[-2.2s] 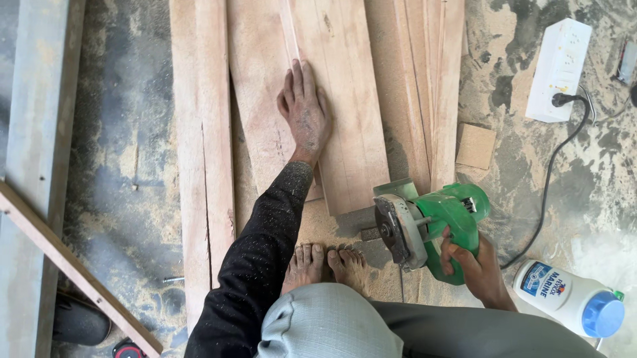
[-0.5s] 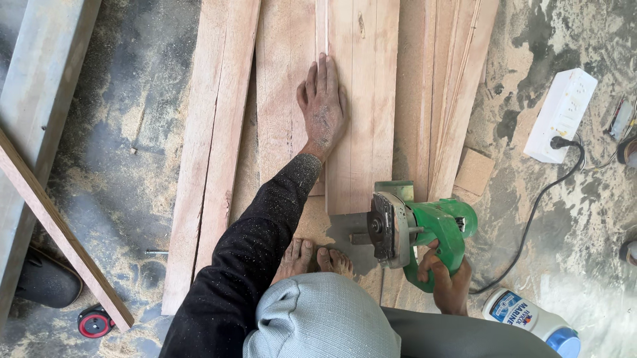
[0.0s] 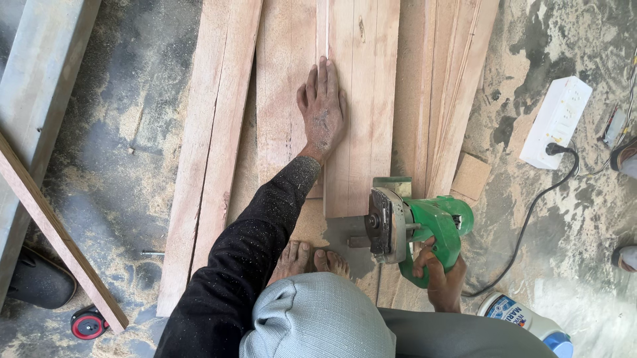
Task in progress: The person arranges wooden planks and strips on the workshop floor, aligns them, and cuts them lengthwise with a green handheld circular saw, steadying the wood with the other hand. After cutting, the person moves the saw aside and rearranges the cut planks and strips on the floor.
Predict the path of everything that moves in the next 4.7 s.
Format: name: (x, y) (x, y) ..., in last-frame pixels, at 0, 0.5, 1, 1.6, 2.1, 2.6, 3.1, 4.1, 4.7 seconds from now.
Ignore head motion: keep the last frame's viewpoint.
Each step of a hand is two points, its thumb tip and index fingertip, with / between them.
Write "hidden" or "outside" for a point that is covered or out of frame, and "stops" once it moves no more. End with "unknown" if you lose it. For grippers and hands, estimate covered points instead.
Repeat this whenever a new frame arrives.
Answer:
green handheld circular saw: (418, 229) (417, 218) (418, 211) (417, 202) (416, 194) (417, 184) (415, 178) (417, 171) (418, 162)
wide wooden plank with pencil lines: (362, 101) (361, 95) (362, 89) (362, 82) (362, 80) (361, 67) (362, 60) (361, 55) (363, 52)
right hand: (432, 259)/(427, 242) (429, 250)/(427, 234) (428, 242)/(425, 229) (426, 235)/(423, 222) (425, 226)/(422, 214) (428, 219)/(425, 205) (425, 207)/(424, 197) (423, 197)/(423, 188) (427, 189)/(426, 177)

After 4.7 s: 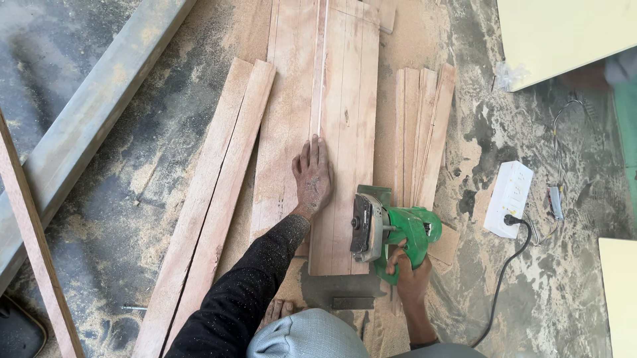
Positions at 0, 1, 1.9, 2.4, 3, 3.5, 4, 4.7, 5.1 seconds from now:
green handheld circular saw: (393, 230) (393, 216) (393, 204) (394, 197) (394, 188) (395, 180) (394, 172) (394, 159) (395, 153)
right hand: (402, 255)/(400, 244) (402, 238)/(400, 230) (401, 223)/(399, 217) (401, 214)/(399, 209) (401, 204)/(401, 198) (402, 193)/(400, 189) (401, 184)/(400, 180) (399, 170)/(398, 167) (399, 163)/(398, 160)

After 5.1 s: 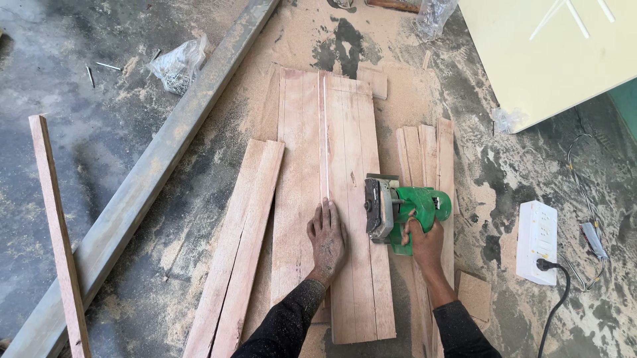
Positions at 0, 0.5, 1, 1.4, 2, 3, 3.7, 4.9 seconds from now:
green handheld circular saw: (405, 210) (405, 203) (402, 195) (401, 189) (400, 178) (398, 164) (396, 151) (394, 135)
right hand: (410, 219)/(409, 216) (410, 211)/(409, 208) (407, 203)/(406, 200) (407, 196)/(405, 194) (405, 183)/(404, 181) (403, 167)/(401, 166) (401, 152)/(400, 152) (399, 134)/(398, 134)

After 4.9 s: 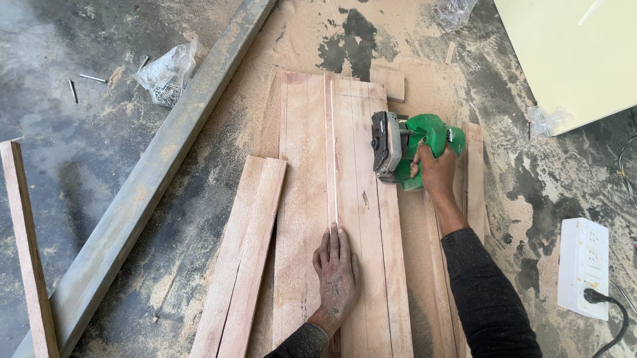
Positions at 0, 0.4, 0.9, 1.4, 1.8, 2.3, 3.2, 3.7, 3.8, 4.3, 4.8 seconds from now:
green handheld circular saw: (414, 146) (414, 140) (412, 132) (410, 124) (409, 119) (408, 111) (407, 100) (407, 93) (412, 91) (562, 199) (547, 276)
wide wooden plank with pencil lines: (366, 221) (365, 220) (365, 219) (364, 218) (364, 218) (364, 216) (362, 214) (356, 210) (357, 210) (355, 212) (354, 216)
right hand: (421, 146)/(419, 145) (419, 139)/(418, 139) (419, 131)/(416, 131) (418, 124)/(415, 124) (417, 118)/(414, 119) (417, 110)/(412, 111) (415, 98)/(411, 98) (416, 93)/(413, 88) (427, 95)/(424, 88) (588, 232)/(583, 221) (597, 297)/(591, 282)

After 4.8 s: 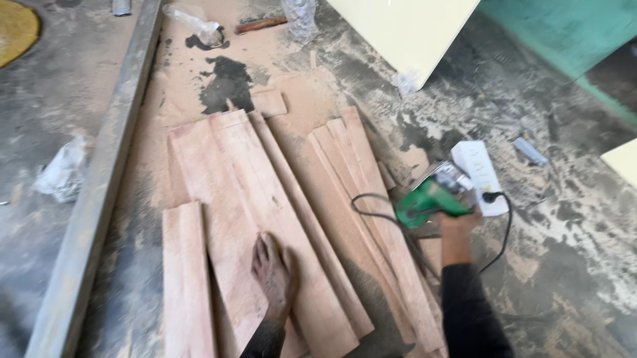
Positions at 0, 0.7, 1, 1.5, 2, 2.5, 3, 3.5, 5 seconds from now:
green handheld circular saw: (438, 197) (444, 214) stops
wide wooden plank with pencil lines: (281, 221) (283, 226) (283, 224) (282, 229) (284, 226) (288, 243) (302, 248) (300, 225) (296, 223)
narrow wooden strip: (310, 219) (310, 219) (309, 220) (326, 227) (361, 213) (354, 230) stops
left hand: (289, 248)/(265, 233) (298, 252)/(262, 235) (289, 263)/(262, 244) (292, 272)/(265, 248) (285, 271)/(263, 250) (272, 273)/(259, 253) (280, 273)/(267, 254) (291, 275)/(271, 253) (306, 290)/(287, 258)
right hand: (480, 195)/(470, 186) (435, 258)/(429, 256) (344, 286)/(352, 265) (363, 280)/(376, 276) (362, 282)/(374, 264) (333, 314)/(349, 302) (342, 307)/(357, 304) (341, 284)/(353, 283) (345, 311)/(356, 299)

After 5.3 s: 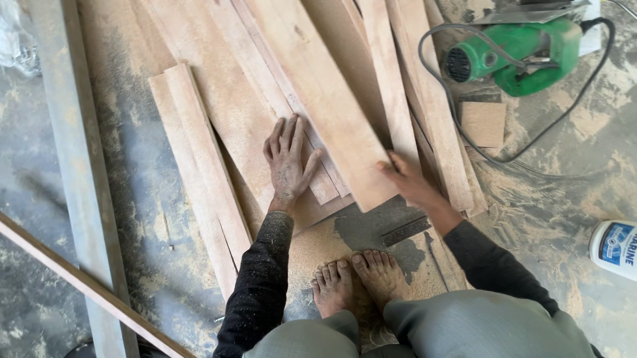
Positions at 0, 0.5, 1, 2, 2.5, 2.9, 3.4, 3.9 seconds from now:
wide wooden plank with pencil lines: (320, 80) (323, 81) (309, 64) (310, 64) (325, 86) stops
left hand: (323, 149)/(299, 117) (322, 148)/(300, 120) (331, 151)/(300, 114) (329, 141)/(304, 105) (332, 113)/(295, 92) (328, 115)/(299, 94) stops
right hand: (380, 162)/(389, 152) (374, 164)/(377, 156) (375, 167)/(386, 153) (377, 168)/(387, 154) (379, 173)/(391, 160) (381, 172)/(380, 164) stops

